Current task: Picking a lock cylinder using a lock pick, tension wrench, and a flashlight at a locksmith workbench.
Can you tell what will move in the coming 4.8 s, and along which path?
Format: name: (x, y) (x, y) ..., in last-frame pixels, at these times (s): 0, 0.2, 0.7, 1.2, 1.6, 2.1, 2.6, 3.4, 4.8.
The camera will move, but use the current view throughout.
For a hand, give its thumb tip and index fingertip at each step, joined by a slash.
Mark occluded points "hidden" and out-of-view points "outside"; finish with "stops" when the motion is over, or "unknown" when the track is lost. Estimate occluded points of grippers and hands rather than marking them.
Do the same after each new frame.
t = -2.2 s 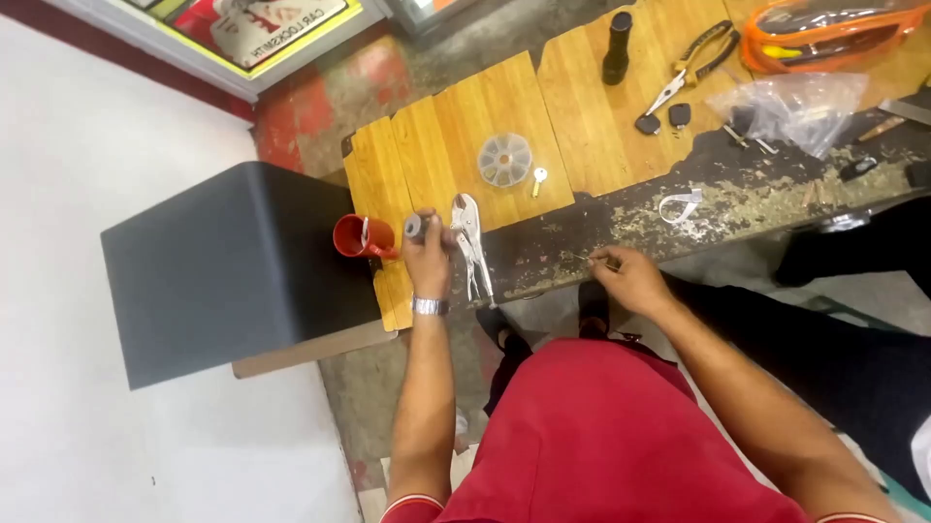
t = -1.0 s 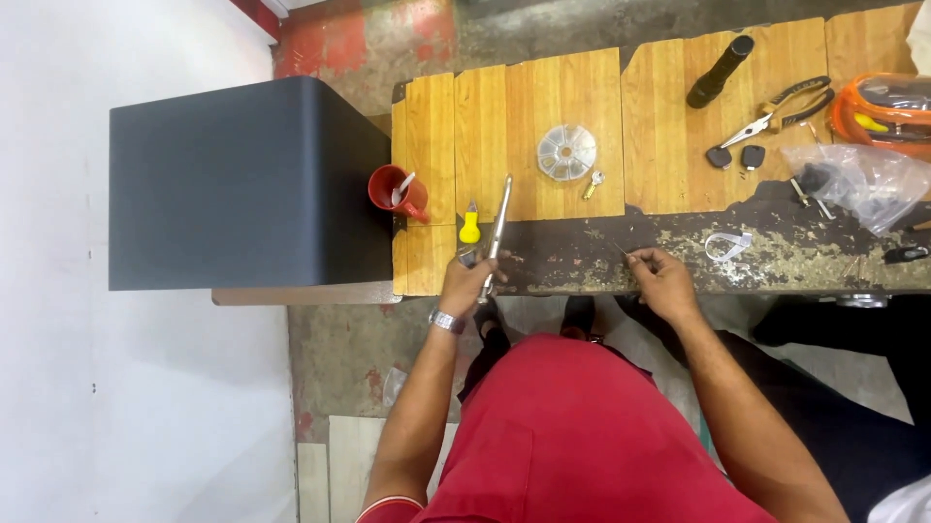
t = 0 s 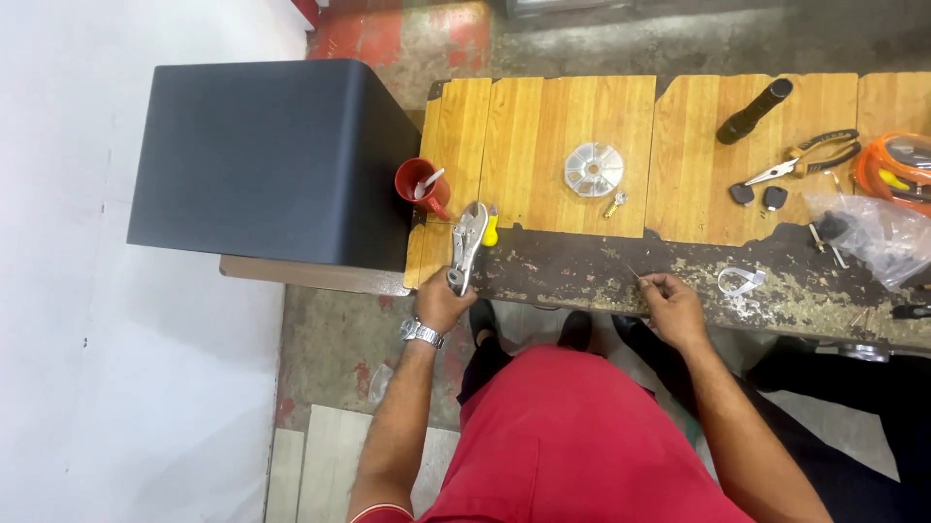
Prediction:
silver locking pliers: (465, 247) (466, 242) (469, 224) (457, 235) stops
metal lock cylinder: (455, 267) (456, 264) (457, 258) (494, 264) (553, 255) (562, 245) (570, 254) (558, 289) hidden
wooden-handled lock pick: (637, 276) (630, 275) (611, 272) (591, 270) (601, 275) (601, 275) (601, 275) (601, 275) hidden
left hand: (472, 290)/(457, 287) (475, 284)/(461, 277) (469, 266)/(458, 263) (507, 271)/(502, 279) (560, 269)/(559, 253) (561, 260)/(567, 237) (582, 271)/(578, 229) (569, 302)/(582, 282) unknown
right hand: (645, 286)/(644, 282) (645, 283)/(643, 278) (603, 287)/(602, 287) (594, 278)/(596, 261) (623, 330)/(620, 323) (624, 351)/(619, 345) (644, 398)/(636, 407) outside unknown

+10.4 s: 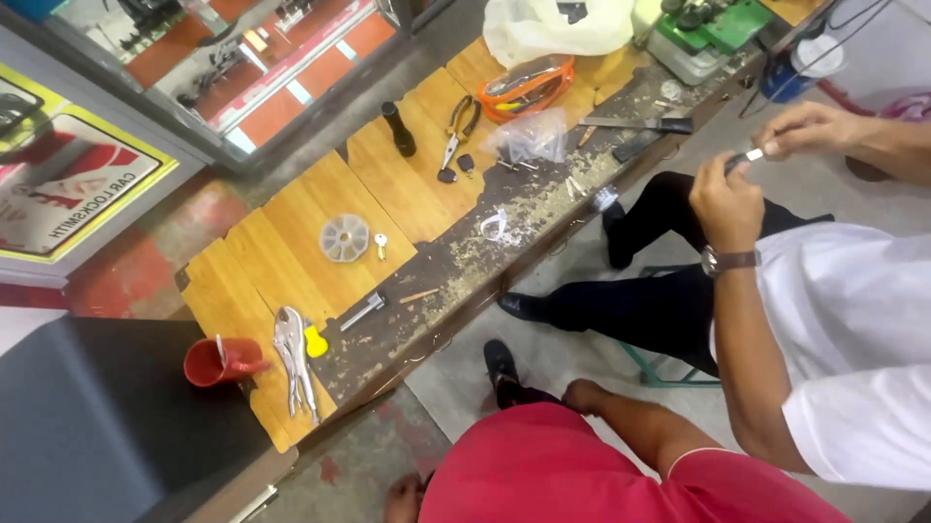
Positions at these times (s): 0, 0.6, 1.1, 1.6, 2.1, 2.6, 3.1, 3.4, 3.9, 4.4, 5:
metal lock cylinder: (365, 309) (365, 309) (365, 309) (365, 309) (379, 294) (380, 291) (368, 295) (369, 300) (370, 301) (371, 306) (370, 309)
left hand: (408, 463)/(417, 473) (380, 364)/(385, 358) (369, 357)/(376, 353) (350, 319)/(350, 310) (380, 313)/(367, 288) (379, 306)/(377, 296) (368, 306)/(365, 297) (373, 312)/(362, 299) (382, 305)/(370, 292) stops
right hand: (566, 404)/(576, 413) (503, 369)/(500, 376) (442, 304)/(443, 325) (438, 319)/(447, 337) (423, 293)/(424, 282) (426, 296)/(427, 289) (426, 287)/(431, 282) (426, 285)/(430, 278) (434, 274)/(436, 266) (558, 121)/(558, 125) (525, 80)/(527, 79)

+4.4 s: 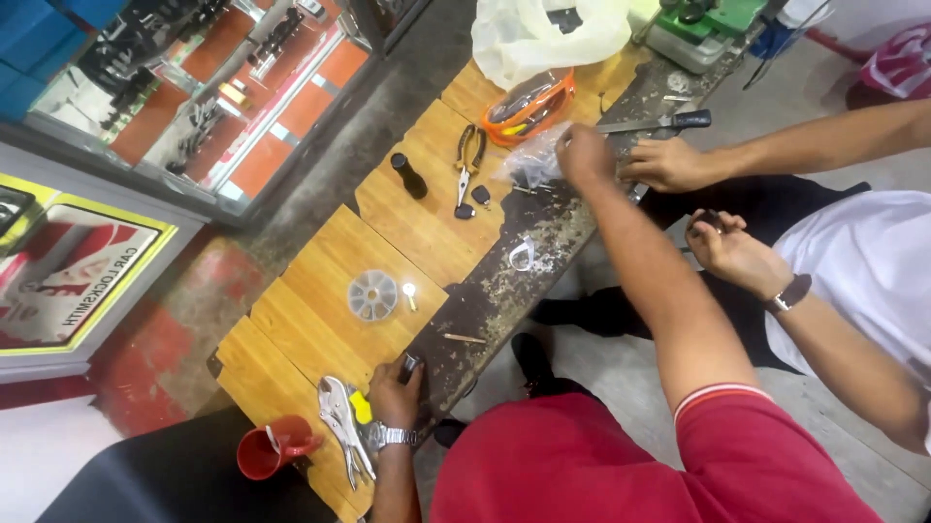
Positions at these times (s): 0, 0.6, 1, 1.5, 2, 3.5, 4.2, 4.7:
right hand: (566, 146)/(565, 149) (524, 111)/(525, 109) (448, 362)/(465, 370) (449, 355)/(465, 369) (450, 349)/(458, 364) (456, 350)/(458, 352) (462, 345)/(467, 338) (462, 350)/(468, 341)

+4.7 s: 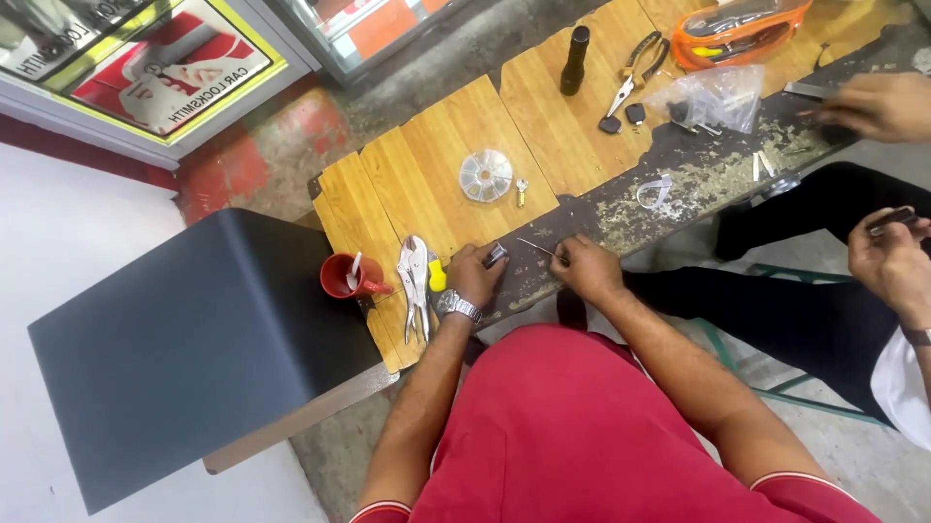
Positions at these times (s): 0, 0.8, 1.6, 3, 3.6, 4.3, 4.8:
metal lock cylinder: (495, 254) (491, 255) (492, 257) (512, 249) (522, 228) (546, 227) (546, 228)
wooden-handled lock pick: (544, 251) (546, 246) hidden (572, 242) (593, 223) stops
left hand: (506, 262)/(497, 245) (503, 262)/(494, 246) (505, 259)/(493, 244) (520, 262)/(517, 236) (536, 236)/(531, 228) (549, 231)/(549, 228) (551, 234)/(547, 233)
right hand: (555, 262)/(563, 256) (556, 257)/(562, 254) (784, 97)/(781, 110) (576, 247)/(569, 235) (590, 228)/(591, 220) (601, 227)/(600, 218) (600, 225)/(597, 217)

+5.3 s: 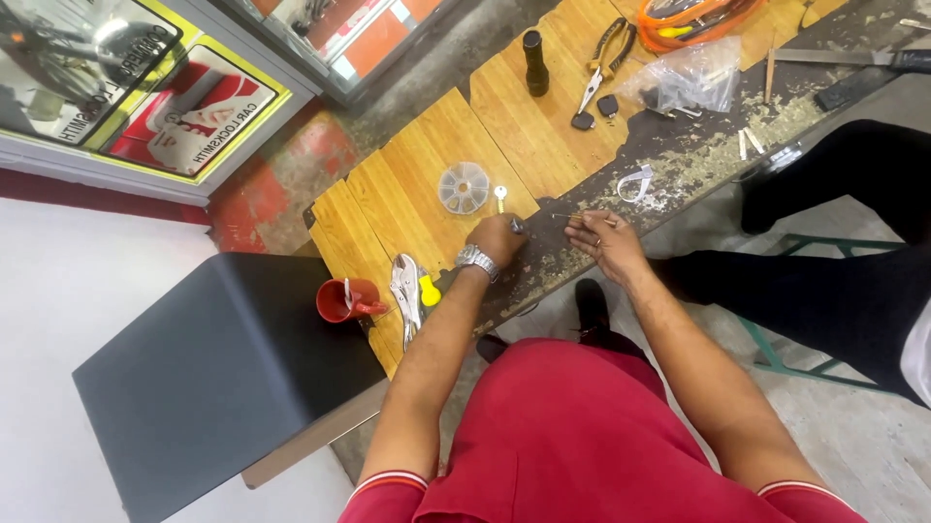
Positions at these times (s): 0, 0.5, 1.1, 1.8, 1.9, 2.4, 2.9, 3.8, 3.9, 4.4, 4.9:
metal lock cylinder: (516, 225) (526, 223) (530, 217) (495, 234) (490, 238) (466, 255) (467, 260) (467, 265) (468, 266) (468, 262) (478, 257)
wooden-handled lock pick: (580, 219) (584, 219) (585, 220) (577, 242) (562, 255) (533, 271) (526, 273) (524, 279) (524, 279) (541, 277) (548, 265)
left hand: (525, 235)/(525, 231) (526, 231)/(529, 227) (535, 228)/(531, 226) (520, 238)/(519, 239) (517, 246)/(515, 246) (504, 266)/(500, 258) (504, 274)/(499, 266) (508, 282)/(500, 275) (508, 282)/(501, 275) (505, 275)/(501, 272) (506, 271)/(506, 268)
right hand: (584, 216)/(582, 212) (584, 219)/(591, 207) (584, 220)/(591, 207) (575, 244)/(579, 240) (563, 258)/(562, 259) (540, 278)/(542, 278) (540, 279)/(523, 266) (543, 288)/(524, 275) (544, 288)/(523, 276) (546, 290)/(539, 255) (566, 270)/(557, 263)

